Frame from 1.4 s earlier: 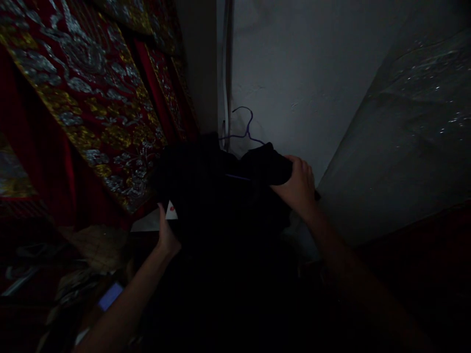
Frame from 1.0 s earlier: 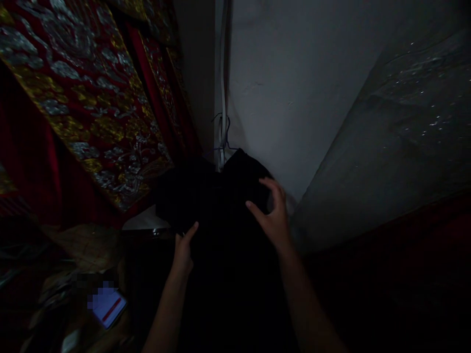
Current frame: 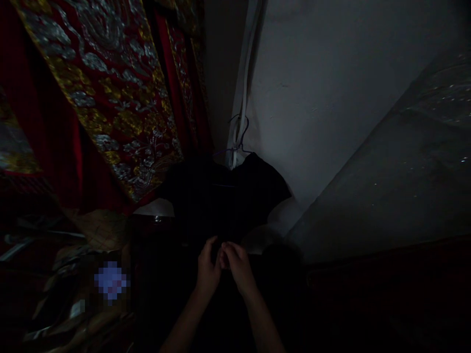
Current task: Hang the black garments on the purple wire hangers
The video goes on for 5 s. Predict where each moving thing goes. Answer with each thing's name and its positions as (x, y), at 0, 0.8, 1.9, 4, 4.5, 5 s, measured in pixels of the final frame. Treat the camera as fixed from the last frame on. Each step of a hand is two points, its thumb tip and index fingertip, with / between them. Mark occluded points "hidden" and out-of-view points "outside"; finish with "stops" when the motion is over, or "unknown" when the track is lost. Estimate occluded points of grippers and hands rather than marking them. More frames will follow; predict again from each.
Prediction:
black short-sleeved garment: (223, 216) (227, 219) (221, 217) outside outside outside
purple wire hanger: (239, 149) (239, 149) (239, 149) outside outside outside
left hand: (222, 251)/(220, 241) (228, 257)/(233, 254) (228, 262)/(232, 260) outside/(214, 54) outside/(141, 26) unknown
right hand: (223, 242)/(224, 256) (234, 247)/(234, 262) (245, 173)/(243, 184) outside outside outside

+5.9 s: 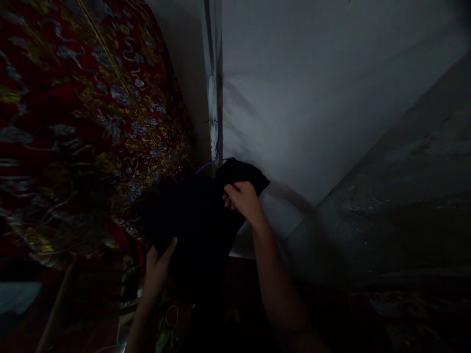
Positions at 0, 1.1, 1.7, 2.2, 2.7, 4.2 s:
black short-sleeved garment: (199, 230) (198, 221) (213, 219) (219, 273) (229, 259) (220, 224)
left hand: (175, 241)/(168, 236) (207, 191)/(210, 194) (170, 205)/(173, 208) (223, 229)/(229, 230) (199, 257)/(201, 257) (182, 176)/(183, 170)
right hand: (224, 187)/(225, 199) (214, 197)/(214, 207) (212, 235)/(212, 241) (220, 242)/(216, 244) (237, 198)/(232, 196) unknown

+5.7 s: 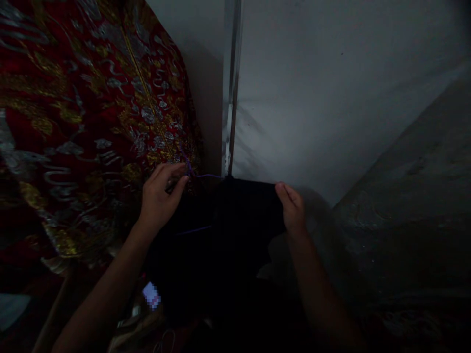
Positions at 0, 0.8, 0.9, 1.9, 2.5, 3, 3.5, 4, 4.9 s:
black short-sleeved garment: (217, 245) (224, 226) (225, 229) (214, 232) (207, 227) (205, 229) (225, 228) (204, 273) (192, 276)
purple wire hanger: (191, 176) (203, 176) stops
left hand: (185, 179)/(183, 171) (216, 254)/(217, 253) (216, 255)/(216, 246) (205, 261)/(197, 234) (205, 246)/(208, 223) (207, 194)/(210, 194) unknown
right hand: (277, 185)/(274, 194) (299, 222)/(309, 220) (281, 235)/(289, 235) (205, 261)/(207, 270) (218, 202)/(218, 209) (219, 205)/(222, 211) (219, 242)/(222, 250) (233, 215)/(239, 216) (197, 234)/(192, 247)

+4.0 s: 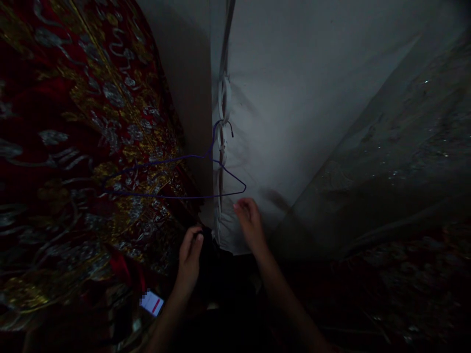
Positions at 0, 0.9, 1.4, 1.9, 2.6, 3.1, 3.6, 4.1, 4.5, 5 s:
black short-sleeved garment: (219, 270) (211, 278) (223, 269) (216, 243) (213, 249) (223, 241) (222, 243) (224, 239) (209, 238) (222, 219)
left hand: (203, 235)/(205, 232) (209, 255)/(212, 245) (193, 262)/(187, 261) (165, 217)/(169, 216) (155, 212)/(163, 195) (170, 198)/(175, 196) (181, 188)/(187, 174) (183, 180)/(190, 175) (188, 179)/(194, 175) (179, 171)/(183, 169)
right hand: (237, 204)/(242, 204) (206, 233)/(200, 247) (233, 218)/(220, 205) (251, 207)/(248, 206) (244, 210)/(244, 215) (248, 210)/(251, 218) (241, 210)/(246, 219) (247, 207)/(256, 216) (251, 215)/(251, 195) (282, 178)/(281, 186)

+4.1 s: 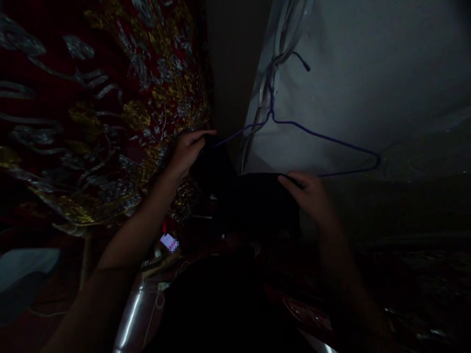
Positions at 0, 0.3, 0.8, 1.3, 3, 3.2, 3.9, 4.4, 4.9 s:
black short-sleeved garment: (247, 206) (232, 202) (248, 186) (256, 191) (251, 175) (244, 179) (236, 163) (248, 169) (261, 169)
purple wire hanger: (271, 122) (271, 122) (271, 122) (271, 122) outside outside outside stops
left hand: (212, 138)/(219, 135) (218, 137)/(223, 134) (209, 126)/(213, 126) (217, 131)/(214, 132) unknown
right hand: (279, 178)/(286, 190) (281, 187)/(285, 167) (332, 152)/(326, 162) (327, 155)/(312, 150) (459, 73)/(411, 99) (419, 99)/(386, 111) (258, 172)/(250, 182) (263, 181)/(264, 199) (280, 161)/(273, 179)

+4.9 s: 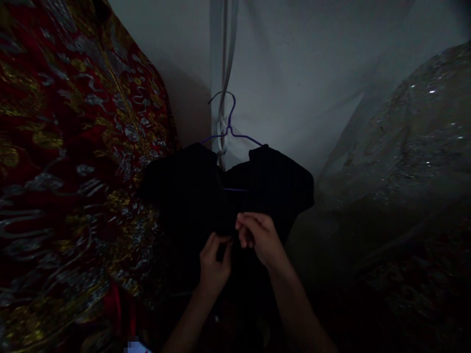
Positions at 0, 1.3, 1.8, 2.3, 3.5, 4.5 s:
black short-sleeved garment: (227, 226) (219, 210) (237, 208) (242, 205) (219, 257) (231, 295)
left hand: (228, 242)/(232, 244) (123, 184)/(131, 186) (155, 169)/(158, 171) (168, 161)/(170, 162) (216, 222)/(215, 227) (227, 285)/(231, 264)
right hand: (235, 219)/(235, 234) (223, 227)/(228, 243) (232, 232)/(235, 247) (249, 223)/(252, 238) (230, 228)/(217, 237) (242, 266)/(245, 280)

